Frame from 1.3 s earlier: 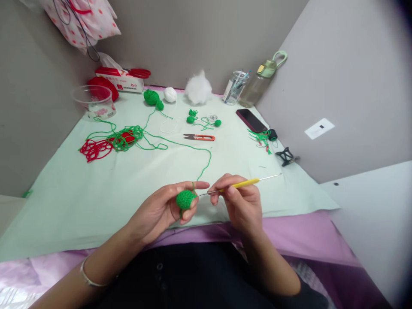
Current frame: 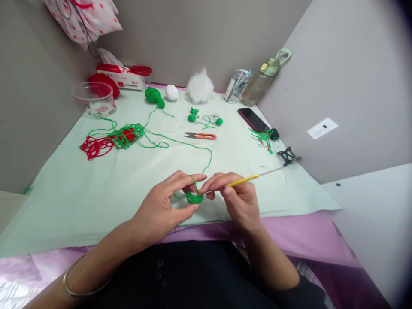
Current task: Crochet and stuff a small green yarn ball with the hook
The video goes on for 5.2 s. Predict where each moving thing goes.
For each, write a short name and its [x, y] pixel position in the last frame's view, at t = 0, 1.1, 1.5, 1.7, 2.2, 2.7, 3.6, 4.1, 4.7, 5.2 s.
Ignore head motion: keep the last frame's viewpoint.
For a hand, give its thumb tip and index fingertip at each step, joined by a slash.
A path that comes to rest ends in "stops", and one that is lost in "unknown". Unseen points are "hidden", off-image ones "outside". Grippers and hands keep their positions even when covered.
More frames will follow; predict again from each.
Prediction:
yellow-handled crochet hook: [239, 181] [217, 231] [226, 219] [217, 236] [250, 211] [243, 181] [237, 183] [246, 181] [241, 243] [246, 228]
small green crochet piece: [194, 198] [196, 187] [194, 186] [199, 189] [198, 196] [192, 198] [198, 197] [198, 199] [197, 194] [199, 197]
left hand: [196, 202]/[207, 185] [196, 188]/[192, 162] [200, 187]/[189, 161] [198, 186]/[196, 167] [203, 193]/[205, 169] [196, 189]/[206, 173] [205, 203]/[204, 172] [206, 205]/[206, 179] [204, 195]/[199, 170] [204, 195]/[200, 168]
right hand: [221, 187]/[209, 191] [201, 199]/[192, 193] [203, 198]/[193, 193] [202, 199]/[195, 199] [222, 201]/[213, 193] [232, 182]/[222, 185] [223, 186]/[212, 186] [229, 187]/[217, 191] [208, 207]/[199, 203] [211, 203]/[202, 199]

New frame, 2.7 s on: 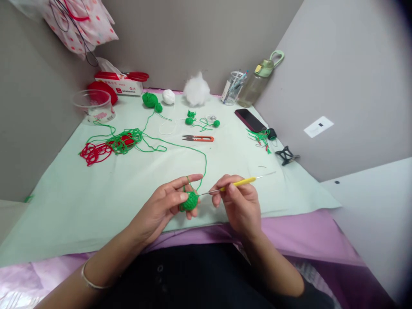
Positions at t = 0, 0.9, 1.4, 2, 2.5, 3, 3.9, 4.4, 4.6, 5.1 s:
yellow-handled crochet hook: [239, 183] [233, 185] [241, 182] [238, 245] [242, 230] [240, 210] [238, 182] [240, 197] [237, 182] [240, 186]
left hand: [192, 192]/[203, 176] [202, 206]/[201, 175] [203, 208]/[203, 181] [201, 198]/[196, 173] [200, 198]/[197, 170] [197, 196]/[200, 171] [190, 184]/[204, 179] [204, 205]/[202, 176] stops
right hand: [227, 184]/[218, 187] [219, 188]/[209, 188] [225, 189]/[213, 193] [205, 209]/[196, 206] [208, 206]/[198, 202] unknown

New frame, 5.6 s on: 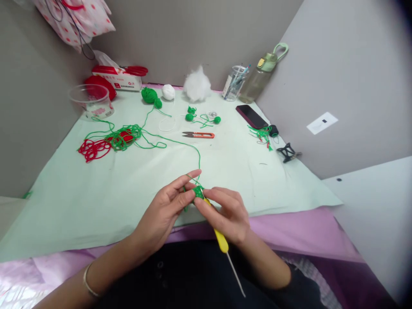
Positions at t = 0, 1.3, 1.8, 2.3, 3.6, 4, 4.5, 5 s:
yellow-handled crochet hook: [221, 239] [240, 187] [238, 186] [242, 206] [242, 181] [240, 197] [242, 181] [246, 202]
small green crochet piece: [198, 192] [200, 199] [198, 200] [194, 198] [192, 199] [199, 199] [197, 200] [195, 198]
left hand: [197, 190]/[200, 173] [202, 199]/[205, 177] [208, 205]/[203, 173] [205, 201]/[200, 171] [193, 186]/[207, 177] [205, 205]/[203, 172] [205, 205]/[205, 177] [200, 199]/[202, 178]
right hand: [203, 204]/[193, 202] [224, 190]/[215, 188] [220, 189]/[212, 188] [214, 201]/[201, 197] [233, 182]/[225, 185] [218, 195]/[209, 192] [228, 186]/[217, 188] [215, 202]/[203, 200]

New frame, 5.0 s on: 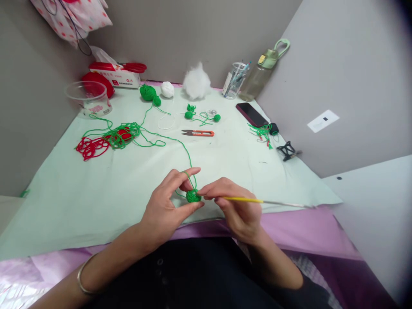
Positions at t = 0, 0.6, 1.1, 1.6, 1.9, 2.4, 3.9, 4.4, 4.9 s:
yellow-handled crochet hook: [246, 200] [248, 198] [250, 200] [252, 203] [253, 205] [240, 184] [239, 177] [233, 178] [252, 189]
small green crochet piece: [194, 197] [195, 197] [193, 194] [197, 200] [191, 197] [187, 199] [190, 199] [185, 199] [194, 191]
left hand: [200, 197]/[201, 176] [203, 199]/[201, 183] [199, 196]/[200, 177] [203, 201]/[202, 170] [196, 199]/[195, 167] [190, 199]/[198, 173] [189, 191]/[205, 182] [185, 191]/[203, 185] [196, 196]/[200, 181]

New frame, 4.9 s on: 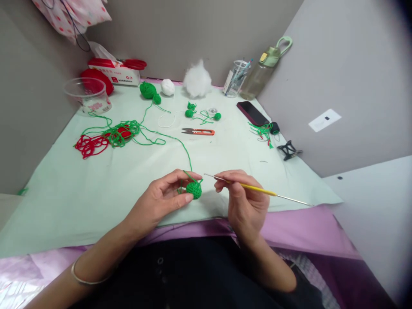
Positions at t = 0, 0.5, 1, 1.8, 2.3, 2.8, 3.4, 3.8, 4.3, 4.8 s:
yellow-handled crochet hook: [253, 188] [249, 178] [245, 178] [238, 180] [234, 202] [244, 206] [252, 199] [251, 216] [229, 241] [254, 211]
small green crochet piece: [194, 190] [181, 180] [188, 185] [192, 190] [192, 194] [194, 194] [192, 194] [196, 193] [200, 193] [189, 193]
left hand: [196, 195]/[200, 180] [180, 177]/[187, 168] [189, 187]/[193, 176] [195, 195]/[196, 164] [196, 200]/[191, 151] [201, 200]/[191, 151] [199, 198]/[192, 155] [203, 199]/[195, 162] [200, 191]/[203, 167] [196, 195]/[196, 163]
right hand: [232, 180]/[225, 177] [231, 175]/[222, 174] [226, 176]/[218, 175] [219, 180]/[210, 178] [209, 203]/[205, 196] [214, 199]/[205, 194] [225, 198]/[214, 195] [218, 201]/[204, 196] [206, 204]/[196, 203] [220, 201]/[211, 194]

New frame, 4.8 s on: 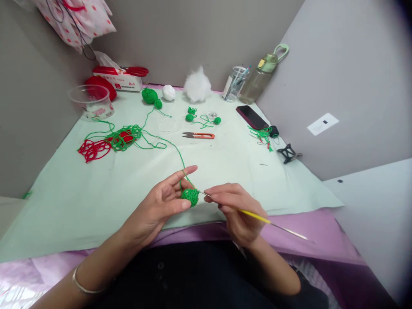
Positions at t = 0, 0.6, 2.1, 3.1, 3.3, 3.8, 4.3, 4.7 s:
yellow-handled crochet hook: [254, 215] [240, 185] [248, 191] [247, 206] [238, 222] [250, 205] [252, 205] [255, 199]
small green crochet piece: [190, 197] [193, 194] [194, 195] [193, 197] [192, 197] [200, 179] [191, 188] [188, 188]
left hand: [196, 199]/[196, 168] [192, 191]/[202, 177] [193, 189]/[199, 184] [195, 195]/[197, 189] [196, 196]/[195, 191] [205, 177]/[205, 171] [193, 185]/[195, 173] [189, 187]/[191, 177]
right hand: [220, 205]/[211, 198] [225, 185]/[216, 186] [222, 189]/[213, 186] [216, 195]/[206, 192] [207, 200]/[196, 197] [216, 181]/[206, 177] [217, 188]/[207, 183] [220, 188]/[207, 186]

